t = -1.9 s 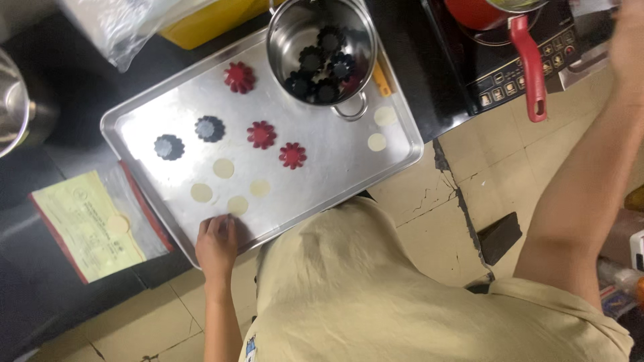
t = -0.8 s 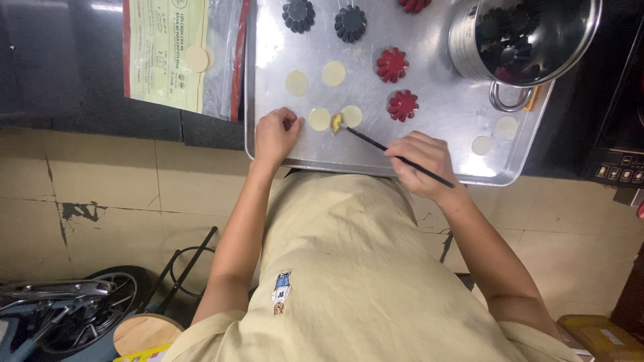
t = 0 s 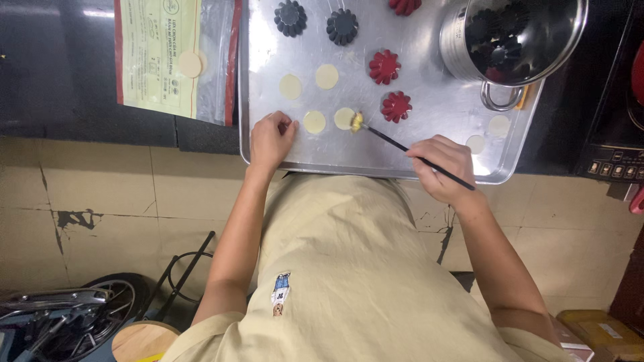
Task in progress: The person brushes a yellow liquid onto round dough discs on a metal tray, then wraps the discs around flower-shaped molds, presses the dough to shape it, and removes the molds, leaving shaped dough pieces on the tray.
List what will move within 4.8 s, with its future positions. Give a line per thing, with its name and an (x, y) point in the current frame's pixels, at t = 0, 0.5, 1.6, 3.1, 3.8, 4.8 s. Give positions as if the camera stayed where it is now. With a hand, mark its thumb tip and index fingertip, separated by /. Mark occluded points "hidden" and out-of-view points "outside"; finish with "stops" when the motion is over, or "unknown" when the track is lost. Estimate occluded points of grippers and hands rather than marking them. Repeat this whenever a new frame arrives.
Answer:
black-handled fan brush: (411, 152) (410, 151) (401, 87) (342, 93) (428, 113) (353, 136)
round dough disc: (290, 86) (290, 86) (290, 86) (290, 86) (291, 86) (323, 121)
left hand: (295, 123)/(287, 125) (295, 123)/(288, 125) (291, 125)/(284, 126) (268, 106)/(267, 104) (284, 81)/(282, 76) (315, 126)/(319, 122)
right hand: (416, 157)/(414, 153) (413, 157)/(409, 153) (401, 83)/(398, 85) (348, 86)/(346, 89) (462, 110)/(451, 113) (364, 135)/(357, 134)

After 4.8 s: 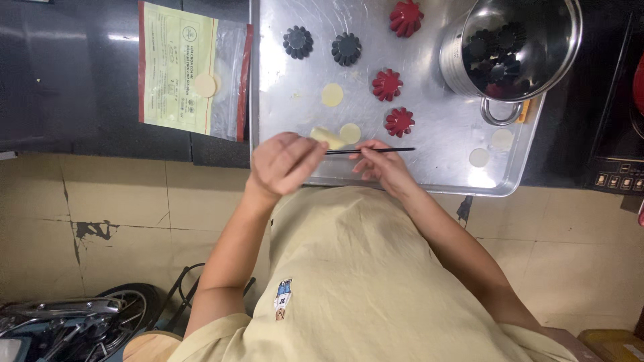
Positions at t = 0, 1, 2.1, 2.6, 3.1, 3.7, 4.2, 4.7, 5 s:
black-handled fan brush: (357, 151) (334, 143) stops
round dough disc: (327, 138) (400, 77) stops
red fluted mold: (399, 122) (399, 122) (399, 122) (399, 122) (399, 122) (401, 129) (401, 136) (417, 117) (424, 106)
left hand: (318, 143)/(321, 140) (397, 75)/(391, 80) (397, 76)/(389, 79) (394, 74)/(386, 80) (395, 73)/(383, 81) (373, 95)/(368, 102) (417, 130)/(415, 133) (396, 89)/(392, 98) (394, 85)/(389, 95)
right hand: (366, 150)/(360, 149) (403, 79)/(405, 74) (404, 73)/(407, 71) (412, 73)/(413, 71) (406, 89)/(414, 77) (413, 141)/(414, 115) (421, 135)/(415, 116) (441, 112)/(436, 100) (453, 98)/(443, 90)

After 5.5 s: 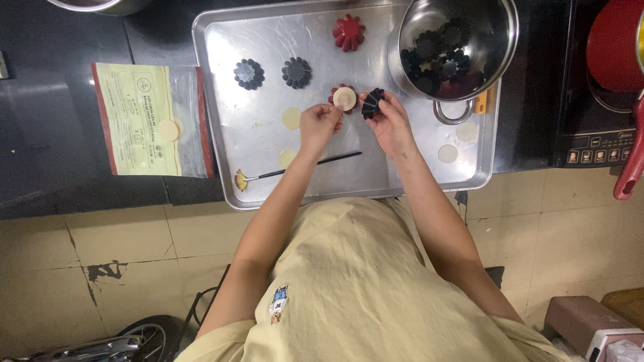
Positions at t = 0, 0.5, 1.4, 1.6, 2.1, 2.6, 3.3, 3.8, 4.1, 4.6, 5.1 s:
red fluted mold: (342, 99) (342, 99) hidden hidden hidden (346, 114) (369, 201) (369, 220) (367, 218) hidden hidden
red fluted mold: (372, 103) (372, 101) (335, 98) (335, 97) (337, 97) (346, 121) (369, 210) (369, 228) (366, 226) (350, 104) (356, 74)
left hand: (341, 104)/(340, 113) (340, 105)/(341, 112) (318, 121)/(318, 122) (317, 123)/(317, 122) (321, 117)/(317, 113) (344, 139)/(340, 124) (361, 233)/(355, 203) (366, 252)/(355, 224) (362, 250)/(353, 223) (358, 118)/(356, 102) (361, 74)/(346, 60)
right hand: (382, 103)/(375, 91) (382, 99)/(375, 90) (327, 109)/(336, 83) (322, 105)/(335, 84) (324, 110)/(335, 85) (340, 136)/(346, 108) (368, 218)/(385, 208) (370, 235)/(387, 227) (367, 232)/(381, 226) (395, 125)/(406, 85) (434, 56)/(428, 21)

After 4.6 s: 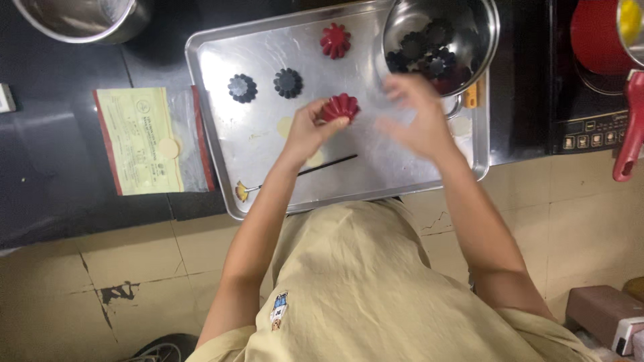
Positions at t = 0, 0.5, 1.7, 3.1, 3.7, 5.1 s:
round dough disc: (286, 127) (286, 127) (288, 127) (287, 82) (289, 81) (299, 100)
red fluted mold: (340, 109) (342, 80) stops
black fluted mold: (288, 82) (288, 82) (288, 82) (288, 82) (288, 82) (293, 99)
black fluted mold: hidden hidden (335, 128) (349, 111) (306, 68) (314, 85)
left hand: (347, 121)/(344, 106) (347, 78)/(331, 66) (277, 125)/(275, 123) (278, 78)/(277, 80) (274, 72)/(272, 73) (283, 92)/(280, 90)
right hand: (382, 124)/(388, 85) (417, 55)/(408, 23) (333, 145)/(335, 110) (362, 109)/(343, 104) (310, 65)/(299, 54) (316, 85)/(308, 75)

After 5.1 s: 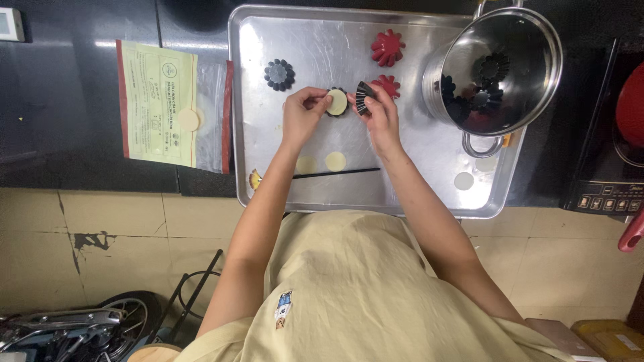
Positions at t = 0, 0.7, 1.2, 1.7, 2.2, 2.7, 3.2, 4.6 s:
black fluted mold: (336, 104) (337, 103) (334, 106) (331, 109) (328, 111) (353, 177) (370, 275) (374, 259)
black fluted mold: (365, 98) (365, 98) (332, 103) (332, 101) (329, 115) (355, 181) (373, 274) (376, 254)
left hand: (331, 97)/(328, 94) (325, 93)/(326, 96) (306, 92)/(313, 92) (313, 98)/(313, 95) (335, 128)/(324, 111) (351, 209)/(337, 180) (355, 293)/(365, 260) (373, 297)/(376, 209)
right hand: (369, 99)/(361, 86) (366, 100)/(362, 86) (329, 117)/(335, 87) (326, 116)/(330, 87) (332, 127)/(334, 103) (360, 195)/(365, 181) (380, 279)/(381, 276) (372, 261)/(381, 262)

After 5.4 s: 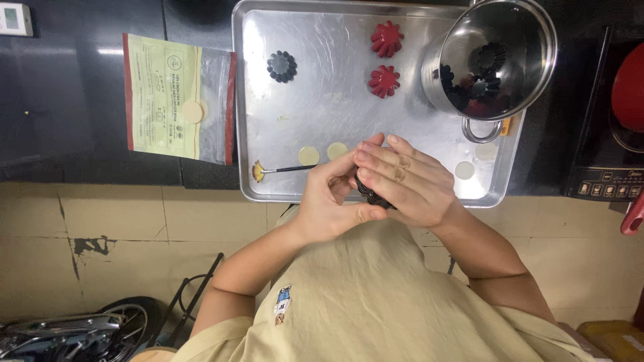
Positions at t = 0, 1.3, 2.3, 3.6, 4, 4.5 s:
round dough disc: (337, 151) (337, 151) (341, 153) (359, 95) stops
red fluted mold: (383, 81) (393, 84) (359, 98) stops
black fluted mold: (374, 191) (330, 47) stops
red fluted mold: hidden (484, 59) (400, 151) (424, 131) stops
left hand: (378, 217)/(377, 143) (395, 101)/(403, 66) (340, 154)/(340, 147) (354, 90)/(352, 93) stops
right hand: (358, 185)/(363, 172) (487, 54)/(491, 33) (410, 151)/(408, 133) (367, 92)/(370, 95) stops

